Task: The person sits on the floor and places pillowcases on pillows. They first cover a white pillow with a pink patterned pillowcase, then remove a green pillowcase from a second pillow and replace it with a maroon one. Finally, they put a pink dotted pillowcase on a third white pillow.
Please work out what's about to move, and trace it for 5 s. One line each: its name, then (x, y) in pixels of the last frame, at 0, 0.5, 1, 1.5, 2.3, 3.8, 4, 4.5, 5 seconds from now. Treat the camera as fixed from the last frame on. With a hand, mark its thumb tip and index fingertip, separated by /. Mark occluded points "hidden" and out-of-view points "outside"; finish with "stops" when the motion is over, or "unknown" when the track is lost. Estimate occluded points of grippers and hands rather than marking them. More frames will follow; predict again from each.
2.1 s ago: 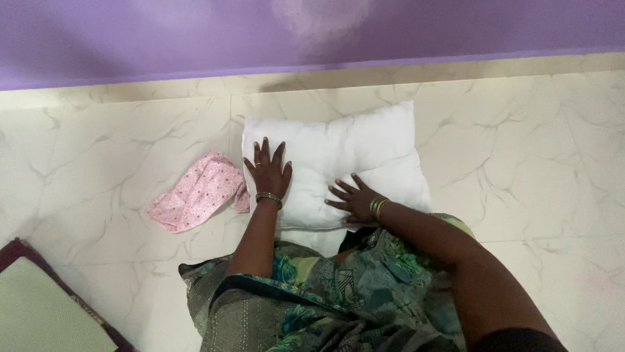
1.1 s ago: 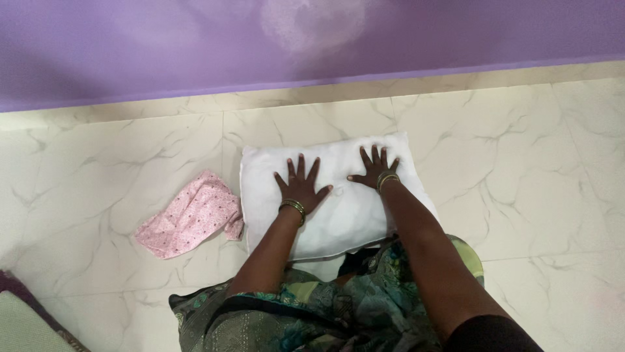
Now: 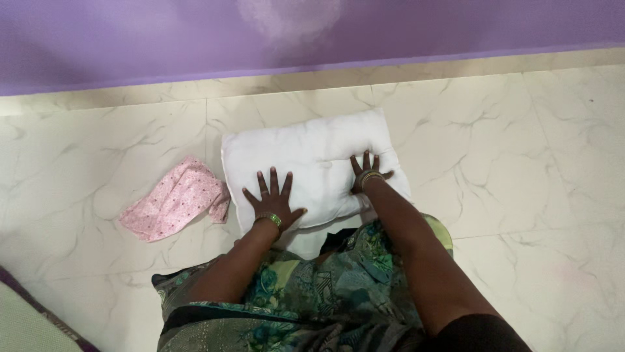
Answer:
pink patterned pillowcase: (177, 200) (177, 200) (177, 200) (177, 200) (177, 200) (177, 200) (177, 200) (177, 200) (193, 203)
left hand: (306, 211)/(289, 174) (306, 223)/(287, 189) (274, 164)/(261, 152) (275, 154)/(256, 138) (258, 171)/(242, 156) (326, 214)/(313, 194) (324, 213)/(312, 194) (263, 200)/(259, 194) (201, 214)/(185, 216)
right hand: (347, 191)/(352, 154) (334, 207)/(331, 171) (303, 212)/(300, 179) (300, 207)/(296, 173) (285, 225)/(272, 194) (350, 201)/(355, 199) (371, 167)/(379, 157) (358, 184)/(368, 156) (378, 185)/(387, 166)

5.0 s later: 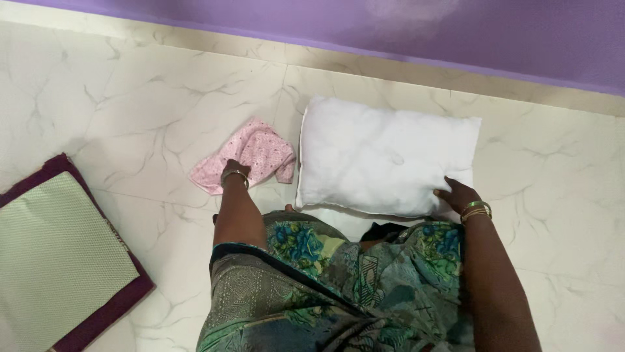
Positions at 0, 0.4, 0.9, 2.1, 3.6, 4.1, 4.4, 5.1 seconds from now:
white pillow: (387, 159) (403, 157) stops
pink patterned pillowcase: (246, 154) (267, 109) (358, 143) (359, 157) (302, 125) (298, 125) (296, 128) (317, 139)
left hand: (252, 166)/(236, 163) (307, 140)/(307, 128) (347, 188)/(344, 178) (316, 149)/(322, 146) (323, 134)/(321, 125) (333, 159)/(326, 156) (334, 161)/(326, 158) (318, 149)/(319, 150)
right hand: (433, 191)/(447, 176) (435, 172)/(445, 155) (417, 177)/(416, 169) (412, 173)/(406, 167) (422, 150)/(422, 139) (362, 183)/(354, 163) (350, 192)/(342, 178) (347, 188)/(347, 172)

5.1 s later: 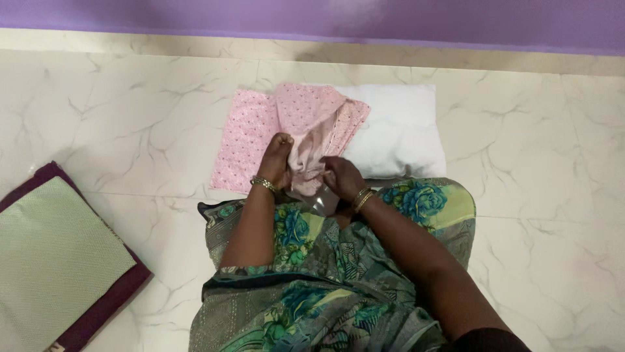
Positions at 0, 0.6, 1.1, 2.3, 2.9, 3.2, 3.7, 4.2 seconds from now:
pink patterned pillowcase: (291, 132) (308, 155) (314, 160) (317, 157) (310, 161) (329, 166) (326, 160) (316, 154)
left hand: (291, 141)/(292, 142) (276, 163)/(268, 154) (290, 177)/(297, 172) (273, 159)/(275, 147) (256, 159)/(264, 143) (284, 173)/(301, 173) (286, 171)/(286, 158) (260, 130)/(281, 124)
right hand: (323, 176)/(322, 161) (381, 121)/(377, 119) (416, 132)/(409, 130) (387, 147)/(382, 139) (360, 165)/(356, 166) (377, 163)/(381, 146) (395, 140)/(387, 135) (360, 175)/(360, 165)

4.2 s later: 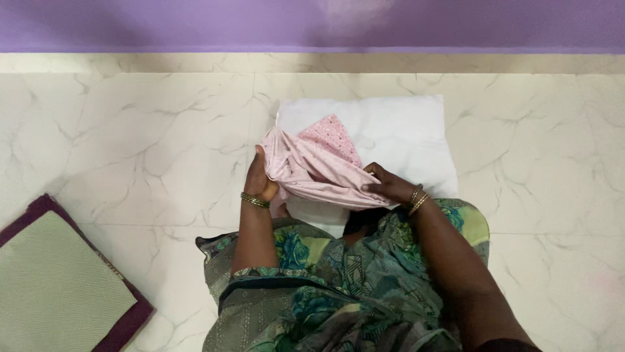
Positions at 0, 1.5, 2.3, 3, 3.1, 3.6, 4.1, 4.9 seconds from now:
white pillow: (371, 147) (335, 153) (330, 157) (335, 149) (336, 142) (347, 158) (334, 168) (350, 180)
pink patterned pillowcase: (317, 166) (234, 152) (241, 156) (274, 118) (282, 105) (284, 155) (265, 177) (294, 171)
left hand: (260, 146)/(281, 138) (255, 155)/(245, 143) (282, 171)/(260, 153) (306, 161)/(293, 139) (304, 156)/(287, 139) (339, 193)/(324, 192) (328, 176)/(318, 173) (338, 210)/(337, 203)
right hand: (363, 185)/(362, 175) (368, 176)/(352, 169) (288, 176)/(282, 159) (326, 150)/(316, 128) (330, 141)/(322, 119) (327, 142)/(325, 128) (299, 200)/(295, 190) (338, 159)/(339, 133)

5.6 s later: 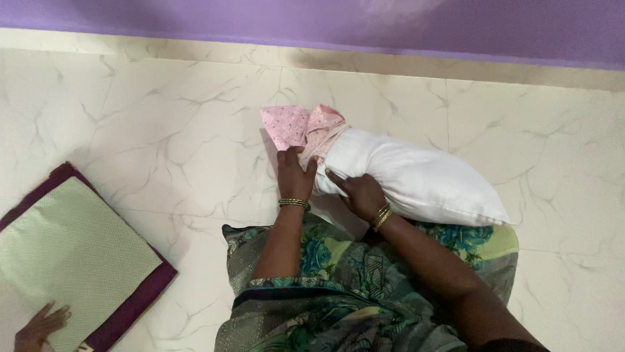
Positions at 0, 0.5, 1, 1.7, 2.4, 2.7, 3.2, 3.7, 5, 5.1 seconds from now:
white pillow: (402, 176) (413, 179) (415, 177) (409, 172) (411, 170) (412, 181) (412, 191) (400, 165) (331, 195) (331, 200)
pink patterned pillowcase: (307, 130) (334, 161) (343, 150) (332, 172) (330, 165) (340, 153) (344, 170) (341, 156) (284, 112) (282, 115)
left hand: (313, 159)/(300, 149) (391, 221)/(397, 210) (322, 155)/(316, 144) (337, 167)/(335, 154) (277, 167)/(269, 156) (243, 154)/(253, 150) (301, 164)/(293, 165) (295, 147)/(299, 152) (288, 150)/(283, 142) (288, 151)/(286, 145)
right hand: (341, 195)/(329, 170) (333, 180)/(328, 157) (349, 164)/(349, 138) (339, 172)/(337, 146) (345, 165)/(344, 140) (375, 126)/(373, 102) (374, 156)/(373, 133) (363, 223)/(366, 187) (327, 146)/(331, 127) (321, 156)/(321, 136)

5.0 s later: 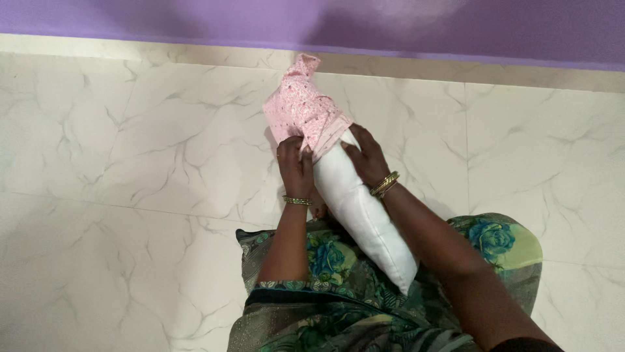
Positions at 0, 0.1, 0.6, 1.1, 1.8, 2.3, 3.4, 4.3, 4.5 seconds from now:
white pillow: (350, 194) (349, 199) (354, 215) (383, 201) (375, 196) (373, 189) (392, 215) (402, 166) (400, 169)
pink patterned pillowcase: (305, 110) (303, 113) (310, 145) (309, 161) (317, 164) (304, 152) (347, 147) (332, 167) (318, 167)
left hand: (308, 148)/(303, 140) (307, 149)/(305, 143) (331, 164)/(331, 151) (377, 206)/(381, 201) (281, 143)/(250, 142) (252, 148)/(262, 141) (270, 151)/(283, 133) (335, 160)/(333, 157) (375, 178)/(378, 173)
right hand: (346, 145)/(350, 125) (340, 155)/(340, 134) (323, 167)/(321, 146) (315, 178)/(313, 157) (311, 185)/(310, 163) (337, 227)/(329, 207) (429, 179)/(432, 167) (389, 187)/(391, 174) (377, 192)/(379, 176)

